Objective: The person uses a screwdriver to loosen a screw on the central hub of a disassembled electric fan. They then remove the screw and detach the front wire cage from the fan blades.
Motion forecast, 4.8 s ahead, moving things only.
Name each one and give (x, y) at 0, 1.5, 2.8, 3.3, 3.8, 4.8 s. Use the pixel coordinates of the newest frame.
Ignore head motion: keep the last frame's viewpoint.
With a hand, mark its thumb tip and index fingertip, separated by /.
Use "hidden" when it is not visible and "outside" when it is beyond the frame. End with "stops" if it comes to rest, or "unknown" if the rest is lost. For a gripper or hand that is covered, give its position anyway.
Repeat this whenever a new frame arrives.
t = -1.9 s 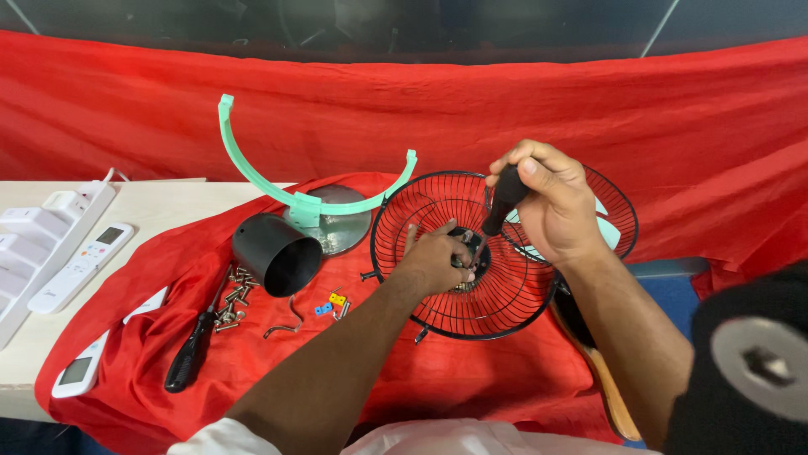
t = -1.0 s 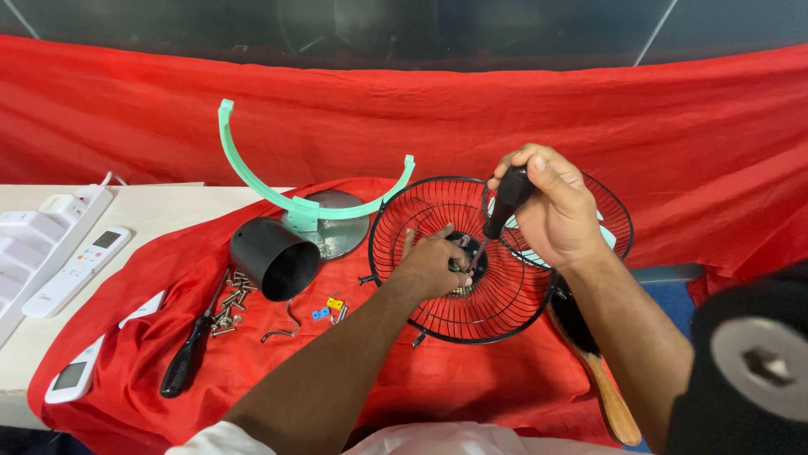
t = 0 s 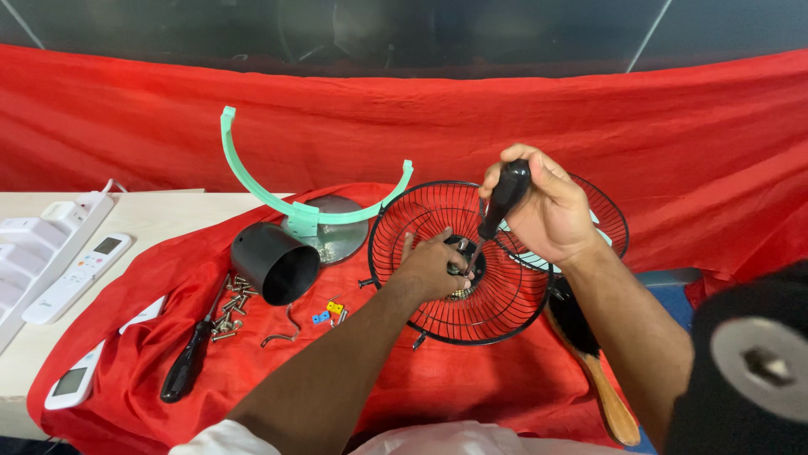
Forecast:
right hand: (540, 154)/(508, 158) (513, 165)/(503, 157) (506, 162)/(486, 154) (512, 171)/(497, 156) (517, 168)/(508, 170) (513, 170)/(503, 165)

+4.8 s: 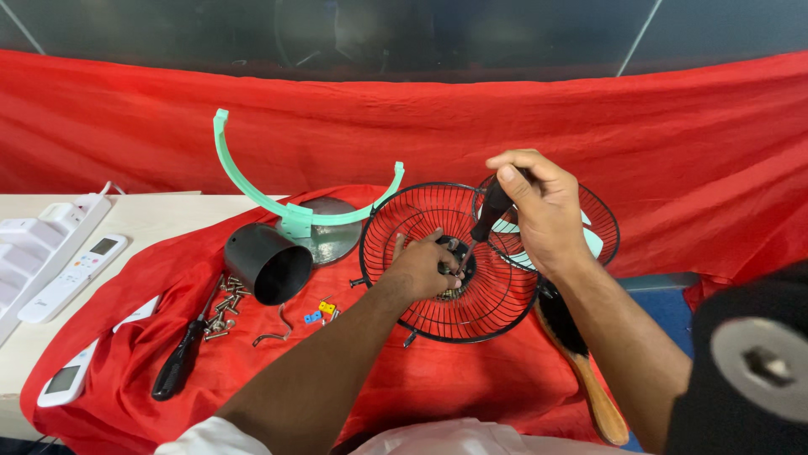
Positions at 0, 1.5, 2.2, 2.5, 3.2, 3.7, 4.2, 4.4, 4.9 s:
right hand: (502, 171)/(492, 166) (503, 174)/(493, 149) (480, 193)/(473, 162) (487, 188)/(474, 160) (523, 184)/(509, 158) (511, 184)/(511, 162) (511, 184)/(504, 172) (507, 188)/(497, 172) (523, 178)/(510, 173)

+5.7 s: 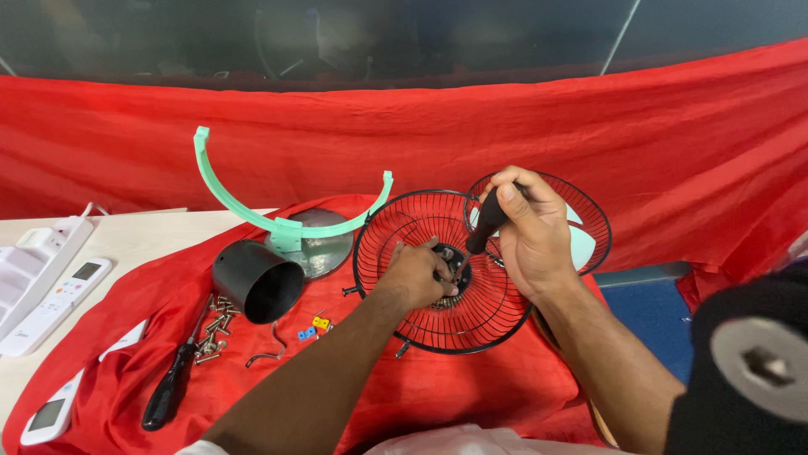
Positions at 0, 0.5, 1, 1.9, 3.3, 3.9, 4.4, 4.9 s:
right hand: (507, 186)/(496, 179) (529, 179)/(497, 180) (514, 193)/(491, 199) (506, 202)/(485, 198) (498, 178)/(477, 162) (504, 176)/(482, 162) (482, 183)/(502, 159) (500, 184)/(483, 157)

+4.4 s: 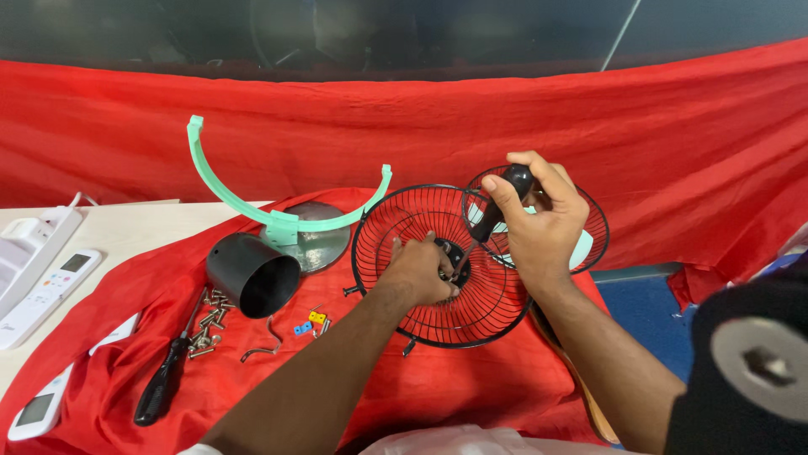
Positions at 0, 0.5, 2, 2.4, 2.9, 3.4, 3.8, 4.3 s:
black-handled screwdriver: (489, 220) (480, 219) (472, 225) (499, 214) (509, 223) (508, 229) stops
right hand: (488, 183)/(509, 158) (507, 184)/(490, 157) (491, 163)/(470, 182) (567, 143)/(524, 150) (549, 193)/(534, 165) (549, 199)/(537, 173) (553, 203)/(543, 177) (553, 204)/(546, 179)

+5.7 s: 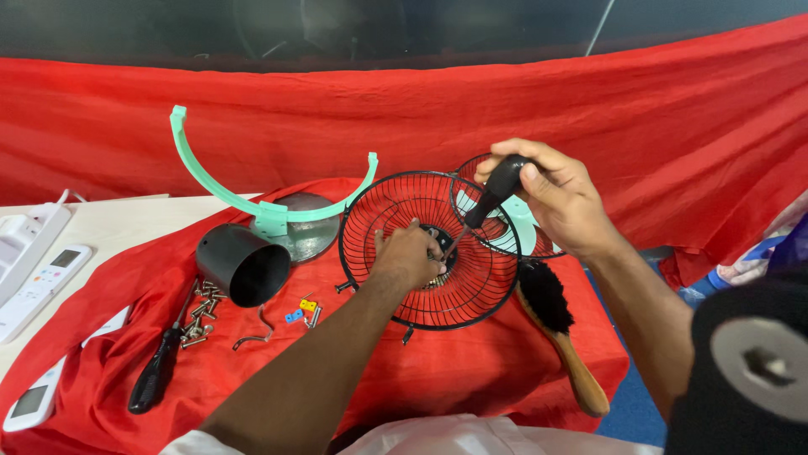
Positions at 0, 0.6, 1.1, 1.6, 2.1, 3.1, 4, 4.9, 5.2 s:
black-handled screwdriver: (484, 207) (465, 202) (470, 204) (476, 208) (463, 209) (469, 207) (473, 203) (462, 205) (461, 206)
left hand: (444, 275)/(443, 265) (444, 275)/(442, 267) (446, 275)/(443, 271) (446, 289)/(441, 267) (445, 291)/(440, 267) (445, 292)/(441, 266) (446, 291)/(441, 266) (441, 279)/(444, 265) (441, 281)/(442, 265)
right hand: (523, 167)/(497, 150) (471, 162)/(466, 136) (495, 166)/(469, 148) (482, 166)/(488, 147) (481, 178)/(465, 157) (489, 169)/(472, 155) (488, 163)/(477, 147) (464, 167)/(457, 152) (476, 168)/(457, 161)

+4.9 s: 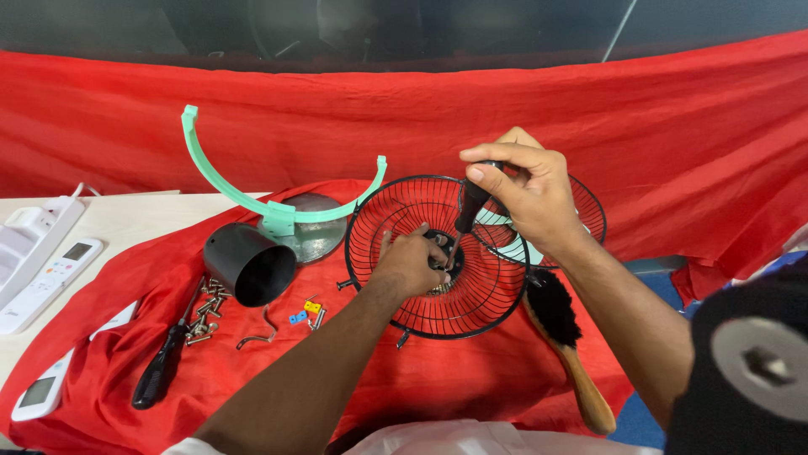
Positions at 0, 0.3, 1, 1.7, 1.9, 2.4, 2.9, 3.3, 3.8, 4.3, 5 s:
black-handled screwdriver: (468, 212) (467, 214) (468, 208) (471, 206) (467, 211) (481, 210) (459, 212) (453, 219) (457, 211) (461, 205) (467, 207)
right hand: (471, 175)/(464, 159) (483, 176)/(464, 168) (462, 168)/(457, 152) (485, 149)/(473, 151) (476, 163)/(467, 158) (521, 158)/(490, 159) (453, 186)/(449, 158) (458, 199)/(435, 179) (457, 176)/(443, 160) (477, 146)/(463, 144) (491, 136)/(480, 166)

